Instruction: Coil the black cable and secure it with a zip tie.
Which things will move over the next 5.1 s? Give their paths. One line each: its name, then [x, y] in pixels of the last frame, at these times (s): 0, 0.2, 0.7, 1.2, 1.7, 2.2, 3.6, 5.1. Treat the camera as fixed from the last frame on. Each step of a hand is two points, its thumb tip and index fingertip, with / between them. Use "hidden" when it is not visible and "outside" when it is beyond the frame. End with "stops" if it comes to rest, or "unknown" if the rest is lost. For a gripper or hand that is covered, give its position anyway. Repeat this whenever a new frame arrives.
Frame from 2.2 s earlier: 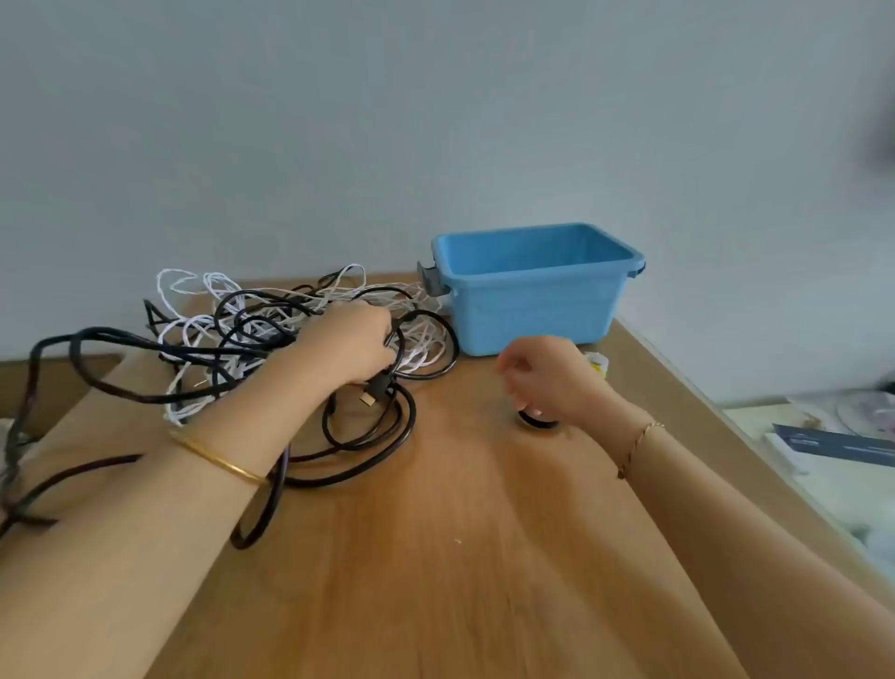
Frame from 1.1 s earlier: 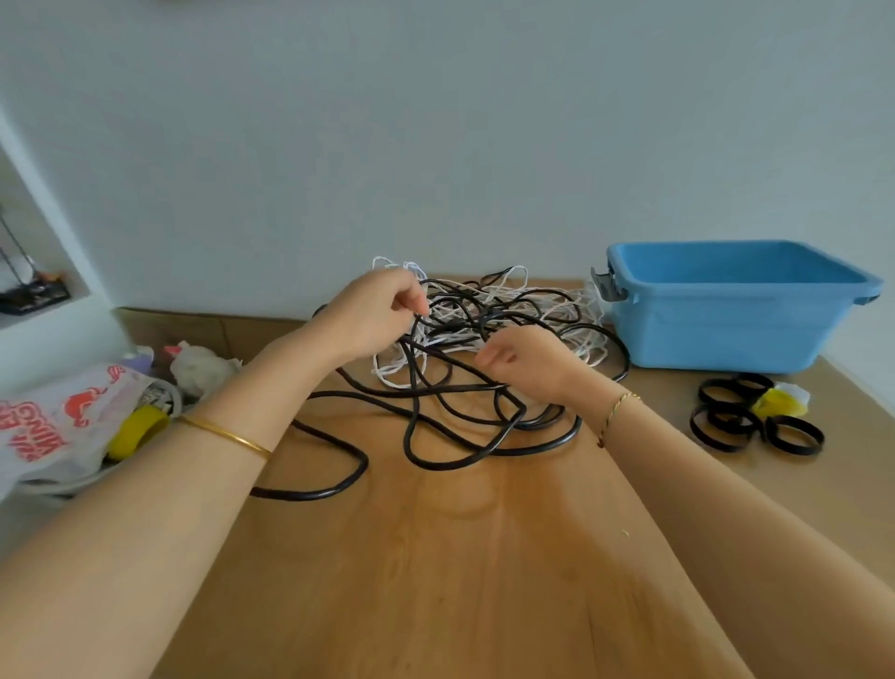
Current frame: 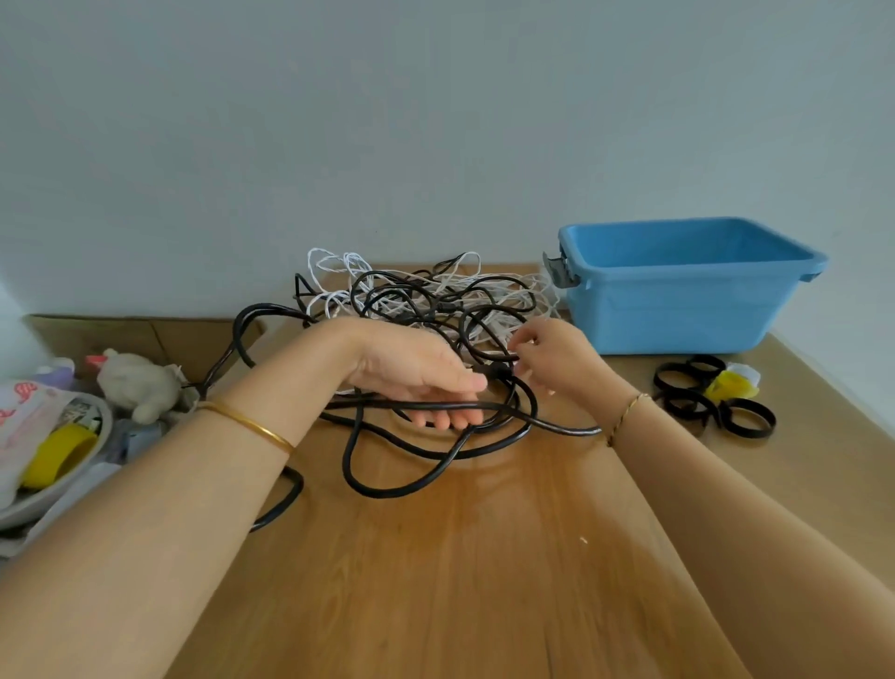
thick black HDMI cable: [447, 406] [447, 431] [477, 328] [498, 307] [437, 317] [440, 287] [448, 297] [447, 215]
left hand: [482, 388]/[478, 419] [460, 387]/[451, 409] [472, 299]/[468, 307] [499, 310]/[516, 308] [427, 270]/[448, 269] [410, 263]/[412, 269] [416, 163]/[379, 115] [406, 72]/[473, 115]
right hand: [526, 343]/[507, 345] [547, 343]/[540, 322] [538, 327]/[522, 294] [522, 263]/[512, 258] [475, 308]/[474, 300] [422, 278]/[429, 295] [458, 382]/[447, 355] [517, 259]/[498, 240]

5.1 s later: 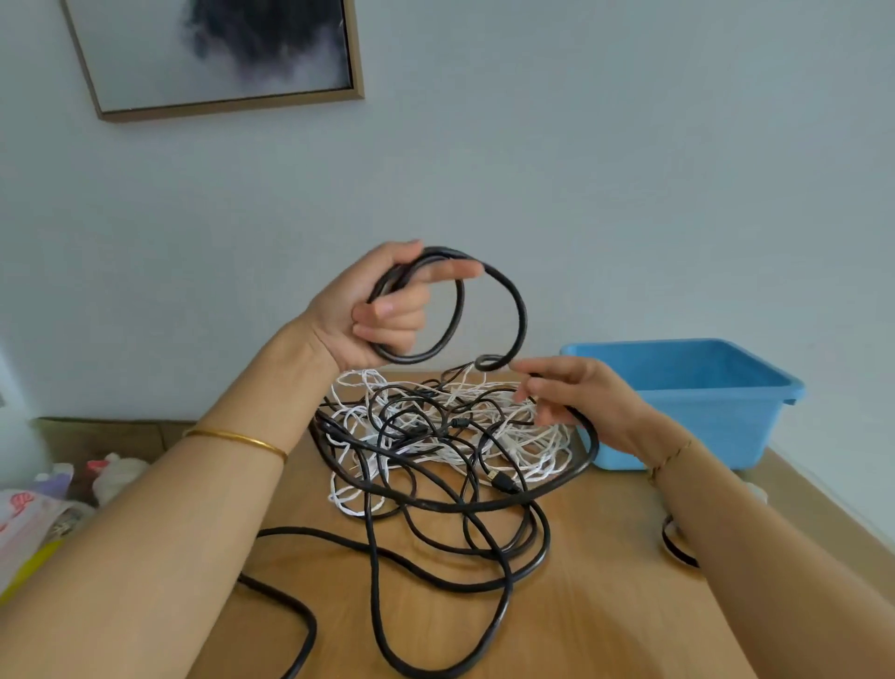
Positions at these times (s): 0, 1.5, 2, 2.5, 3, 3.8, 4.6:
thick black HDMI cable: [468, 357] [489, 379] [483, 359] [493, 349] [469, 335] [497, 335] [481, 340]
left hand: [440, 258]/[493, 288] [508, 358]/[484, 362] [512, 363]/[527, 385] [470, 230]/[530, 261] [471, 255]/[477, 271] [507, 343]/[499, 323] [521, 326]/[539, 359]
right hand: [528, 389]/[511, 371] [558, 369]/[566, 358] [521, 329]/[552, 341] [531, 376]/[522, 366] [477, 425]/[466, 413] [530, 366]/[537, 369] [559, 321]/[587, 343]

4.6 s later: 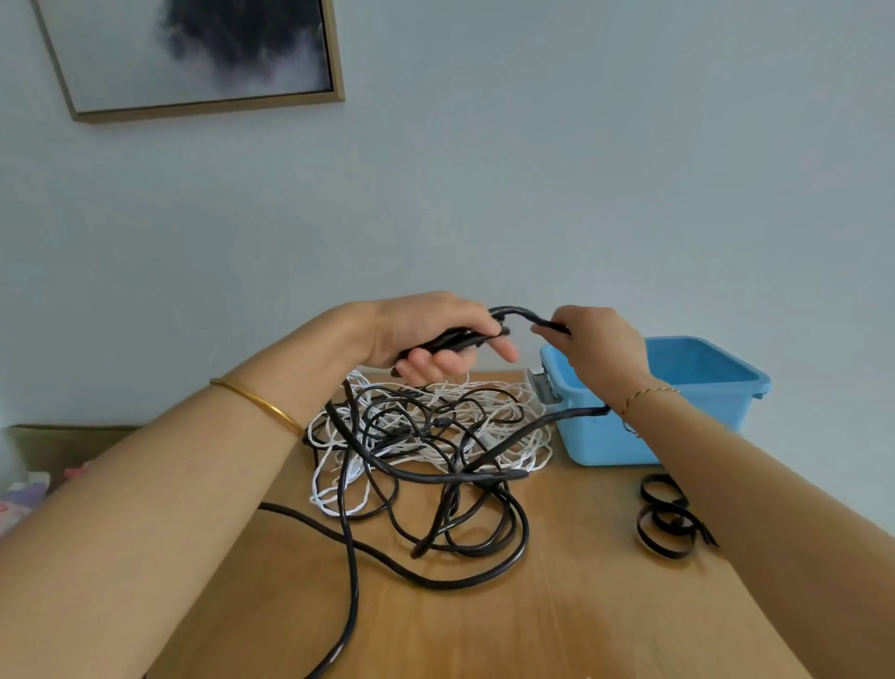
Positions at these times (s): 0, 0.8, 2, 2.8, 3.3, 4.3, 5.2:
thick black HDMI cable: [459, 340] [481, 331] [457, 325] [479, 382] [482, 384] [495, 379] [498, 334]
left hand: [495, 327]/[515, 358] [467, 236]/[516, 254] [479, 257]/[509, 283] [509, 308]/[518, 339] [501, 303]/[492, 324] [509, 287]/[527, 321] [489, 258]/[483, 273]
right hand: [535, 321]/[563, 342] [478, 411]/[487, 384] [517, 427]/[521, 423] [510, 329]/[491, 329] [503, 333]/[501, 348] [538, 317]/[499, 336] [508, 360]/[486, 369]

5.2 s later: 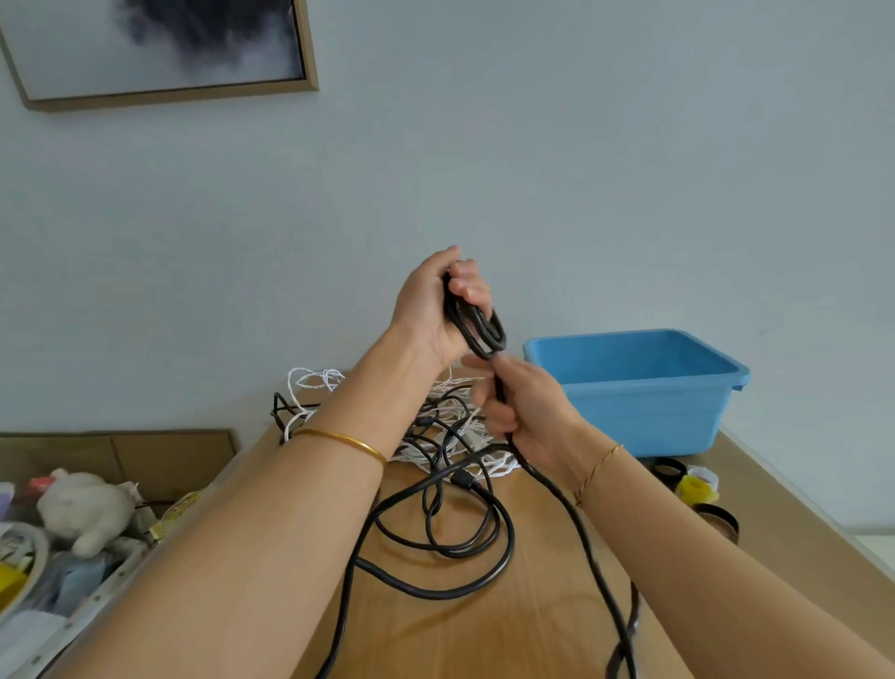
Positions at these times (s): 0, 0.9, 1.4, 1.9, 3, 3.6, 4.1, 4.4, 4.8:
thick black HDMI cable: [478, 330] [433, 311] [413, 308] [401, 311] [467, 310] [437, 292] [428, 243] [423, 260] [444, 331]
left hand: [467, 251]/[461, 267] [464, 335]/[442, 342] [423, 400]/[420, 349] [406, 347]/[379, 358] [455, 221]/[472, 227] [430, 220]/[430, 227] [488, 244]/[469, 248] [458, 294]/[449, 284] [479, 343]/[456, 356]
right hand: [489, 356]/[466, 366] [480, 410]/[482, 422] [449, 384]/[484, 386] [445, 438]/[458, 347] [479, 355]/[479, 357] [431, 384]/[433, 393] [427, 389]/[427, 388] [428, 385]/[437, 402] [462, 352]/[481, 388]

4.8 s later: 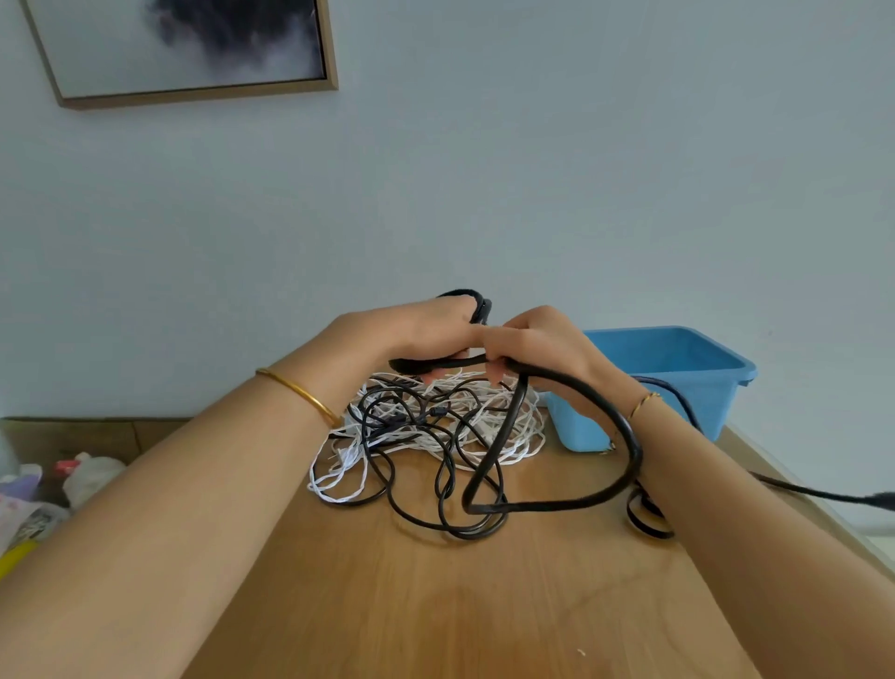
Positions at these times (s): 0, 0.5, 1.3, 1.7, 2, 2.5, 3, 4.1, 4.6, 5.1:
thick black HDMI cable: [461, 322] [472, 318] [403, 328] [417, 331] [407, 336] [427, 313] [425, 353] [438, 310] [440, 342] [454, 349]
left hand: [494, 334]/[471, 346] [505, 347]/[468, 350] [429, 296]/[427, 308] [436, 295]/[435, 307] [421, 298]/[420, 308] [440, 319]/[433, 349] [457, 334]/[454, 338] [428, 250]/[423, 258] [474, 306]/[469, 310] [481, 302]/[472, 309]
right hand: [479, 342]/[498, 374] [532, 268]/[526, 312] [480, 328]/[497, 372] [460, 355]/[487, 391] [496, 414]/[511, 437] [456, 316]/[454, 320] [556, 278]/[540, 308] [532, 383]/[521, 390] [559, 300]/[509, 296] [556, 309]/[532, 315]

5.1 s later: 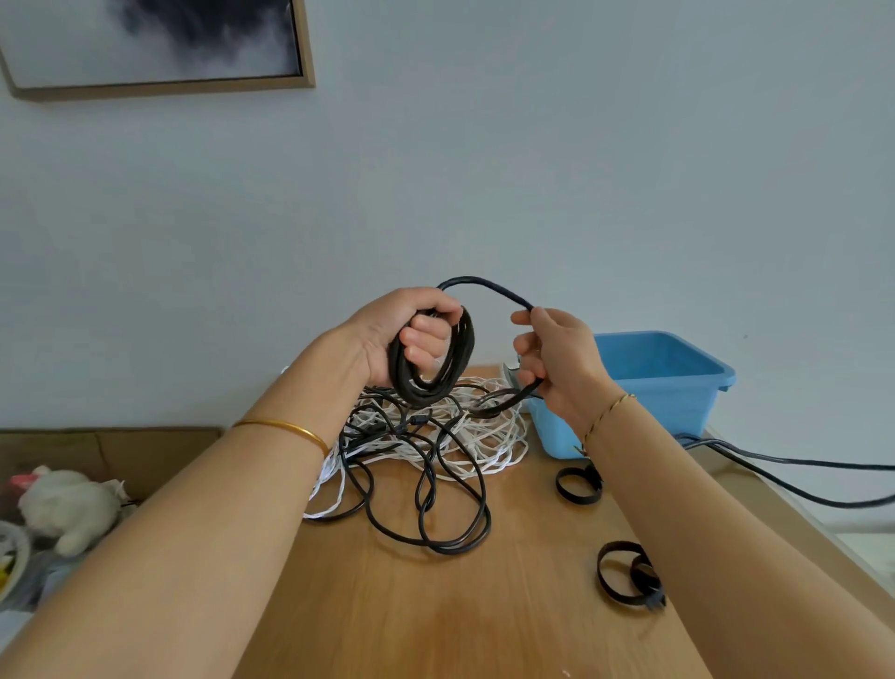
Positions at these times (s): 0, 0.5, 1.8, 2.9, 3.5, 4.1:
thick black HDMI cable: [434, 357] [471, 320] [409, 264] [457, 323] [483, 337] [465, 286]
left hand: [461, 308]/[452, 316] [478, 251]/[458, 265] [454, 274]/[439, 271] [478, 351]/[465, 361] [495, 307]/[499, 309] [449, 244]/[436, 258]
right hand: [538, 315]/[513, 321] [512, 333]/[495, 341] [494, 362]/[486, 371] [511, 278]/[510, 271] [553, 309]/[519, 246] [553, 330]/[541, 308]

